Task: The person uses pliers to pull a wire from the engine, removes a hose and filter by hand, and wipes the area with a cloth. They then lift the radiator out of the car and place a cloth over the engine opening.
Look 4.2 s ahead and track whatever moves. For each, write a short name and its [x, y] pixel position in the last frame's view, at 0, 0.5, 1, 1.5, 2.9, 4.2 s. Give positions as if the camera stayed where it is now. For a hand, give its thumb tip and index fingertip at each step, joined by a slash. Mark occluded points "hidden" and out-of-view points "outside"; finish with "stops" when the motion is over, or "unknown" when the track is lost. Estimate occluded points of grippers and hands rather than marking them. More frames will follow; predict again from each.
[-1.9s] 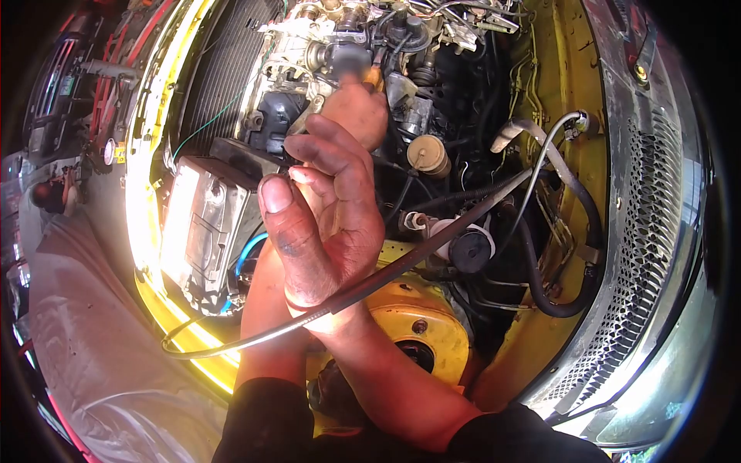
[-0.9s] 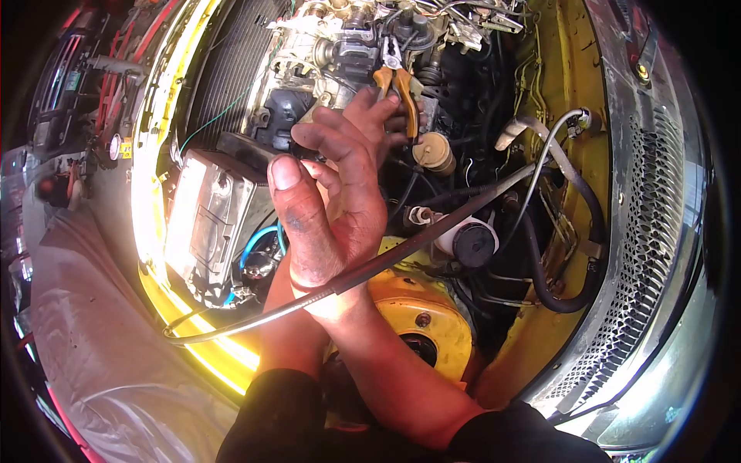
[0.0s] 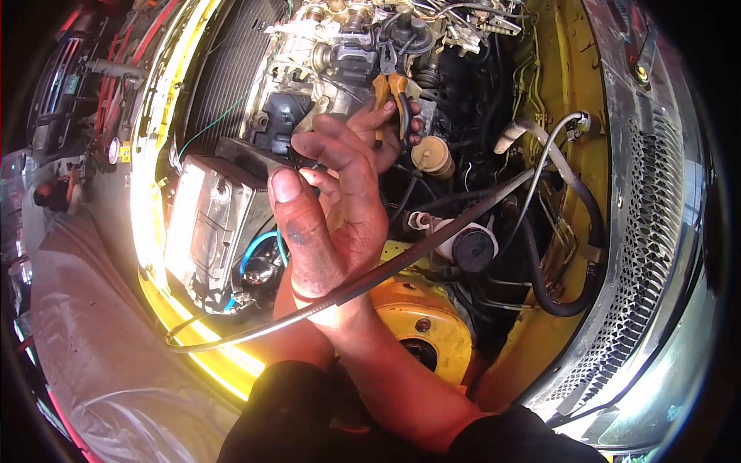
orange-handled pliers: [390, 83] [239, 142] [196, 231] stops
left hand: [389, 103]/[404, 93] [240, 169]/[234, 180] [313, 156]/[300, 145] [392, 84]/[391, 94] [398, 90]/[410, 99] [294, 208]/[290, 181]
right hand: [273, 186]/[303, 141] [310, 163]/[302, 127] [287, 185]/[308, 138] [278, 182]/[318, 130] [383, 91]/[400, 90] [311, 213]/[304, 191]

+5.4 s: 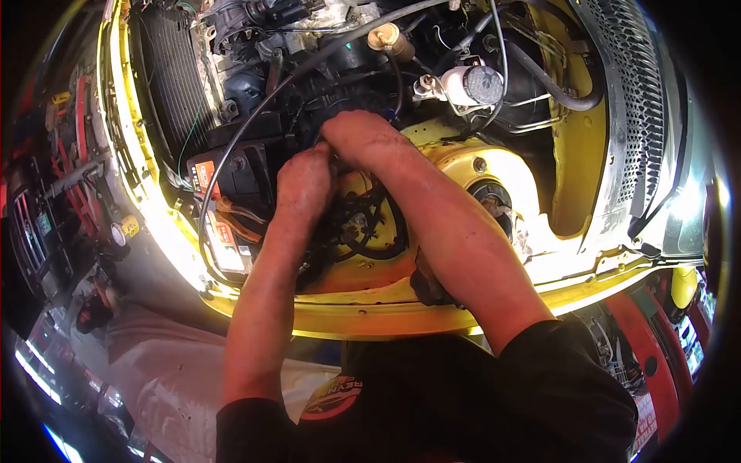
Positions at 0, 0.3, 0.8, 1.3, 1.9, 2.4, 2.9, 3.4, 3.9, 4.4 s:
tan cylindrical fuel filter: [390, 41] [390, 41] [390, 41] [390, 41] [390, 41] [403, 67] [411, 43] [416, 70] [420, 61] [420, 54]
left hand: [334, 165]/[326, 163] [339, 170]/[333, 161] [342, 140]/[333, 125] [358, 150]/[328, 129] [381, 42]/[357, 47] [387, 93]/[370, 76] [387, 57]/[383, 52] [399, 101]/[387, 87] [407, 87]/[389, 75] [411, 84]/[402, 72]
right hand: [342, 149]/[337, 145] [333, 153]/[325, 143] [316, 151]/[309, 137] [320, 127]/[318, 114] [287, 121]/[292, 117] [307, 102]/[301, 98] [306, 103]/[302, 100] [300, 107]/[300, 108] [301, 116]/[296, 108] [301, 116]/[298, 109]

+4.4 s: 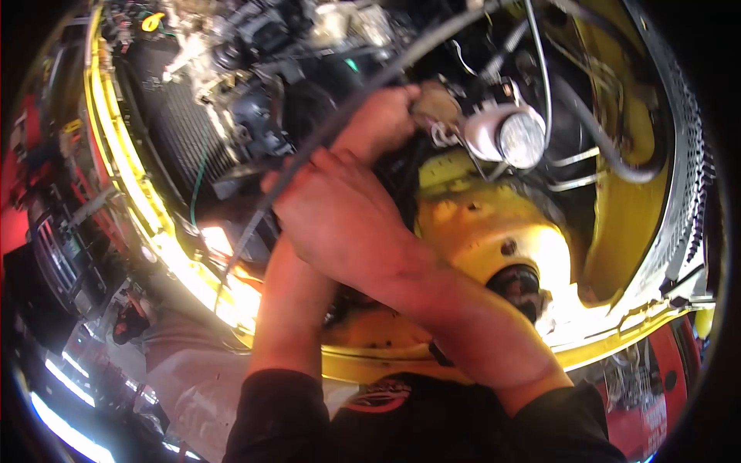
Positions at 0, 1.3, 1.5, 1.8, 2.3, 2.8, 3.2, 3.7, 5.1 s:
left hand: [429, 121]/[418, 103] [429, 121]/[422, 118] [410, 149]/[409, 130] [415, 163]/[416, 140] [427, 147]/[421, 127] [411, 123]/[422, 121] [407, 113]/[417, 99] [449, 132]/[453, 113] [382, 171]/[381, 171]
right hand: [294, 209]/[290, 197] [299, 201]/[297, 190] [306, 203]/[299, 185] [306, 204]/[296, 188] [300, 194]/[290, 182] [351, 112]/[362, 105] [355, 118]/[366, 111] [357, 113]/[365, 108] [421, 118]/[423, 81]

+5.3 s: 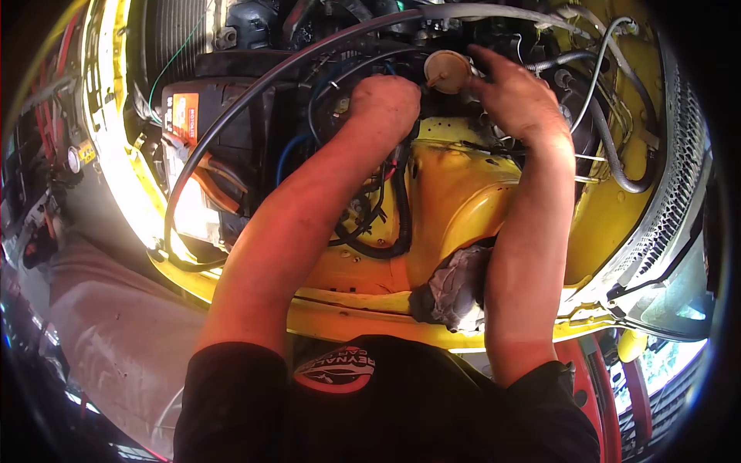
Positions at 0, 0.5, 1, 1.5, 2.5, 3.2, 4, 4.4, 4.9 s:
orange-handled pliers: [208, 174] [208, 174] [208, 174] [208, 174] [207, 177] [136, 369] [182, 337] [221, 342] [276, 256]
dirty grey cloth: [454, 289] [454, 289] [454, 289] [454, 289] [454, 289] [461, 300] [389, 340] [123, 327] [148, 248]
tan cylindrical fuel filter: [447, 72] [447, 79] [446, 87] [448, 86] [441, 90] stops
left hand: [400, 105]/[399, 102] [464, 82]/[470, 47] [440, 96]/[449, 77] [436, 100]/[447, 79] [177, 162]/[142, 167] [131, 370]/[117, 359] [167, 334]/[171, 333] [203, 339]/[208, 340] [267, 263]/[271, 262]
right hand: [474, 76]/[481, 45] [483, 93]/[470, 62] [491, 83]/[478, 53] [484, 67]/[481, 48] [487, 244]/[503, 221] [476, 260]/[518, 216] [444, 337]/[433, 285] [112, 309]/[106, 289] [154, 217]/[143, 196]

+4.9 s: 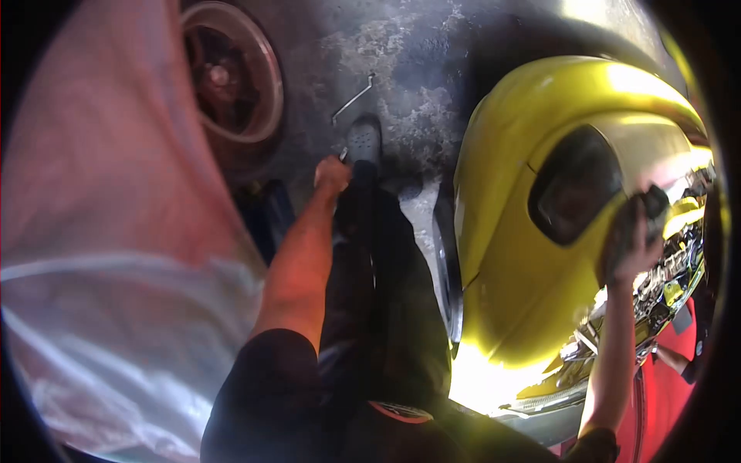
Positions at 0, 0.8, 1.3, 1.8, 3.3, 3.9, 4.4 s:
orange-handled pliers: [340, 160] [367, 122] [369, 59] hidden hidden hidden hidden
dirty grey cloth: [631, 231] [639, 220] [620, 228] [618, 218] hidden hidden hidden
metal wrench: [352, 100] [374, 113] [388, 61] hidden hidden hidden hidden
left hand: [346, 165]/[339, 164] [375, 123]/[366, 110] [428, 46]/[406, 28] unknown
right hand: [624, 199]/[640, 194] [622, 212]/[635, 196] [639, 225]/[651, 208] [648, 217]/[652, 206] unknown

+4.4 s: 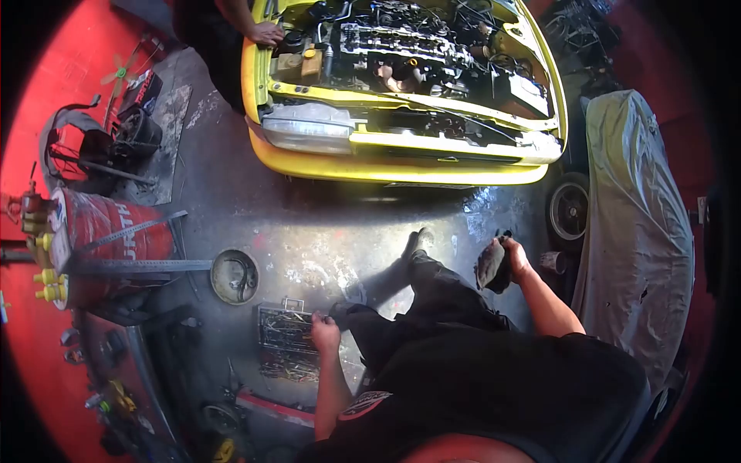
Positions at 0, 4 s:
left hand: [328, 317]/[316, 311] [389, 86]/[384, 87]

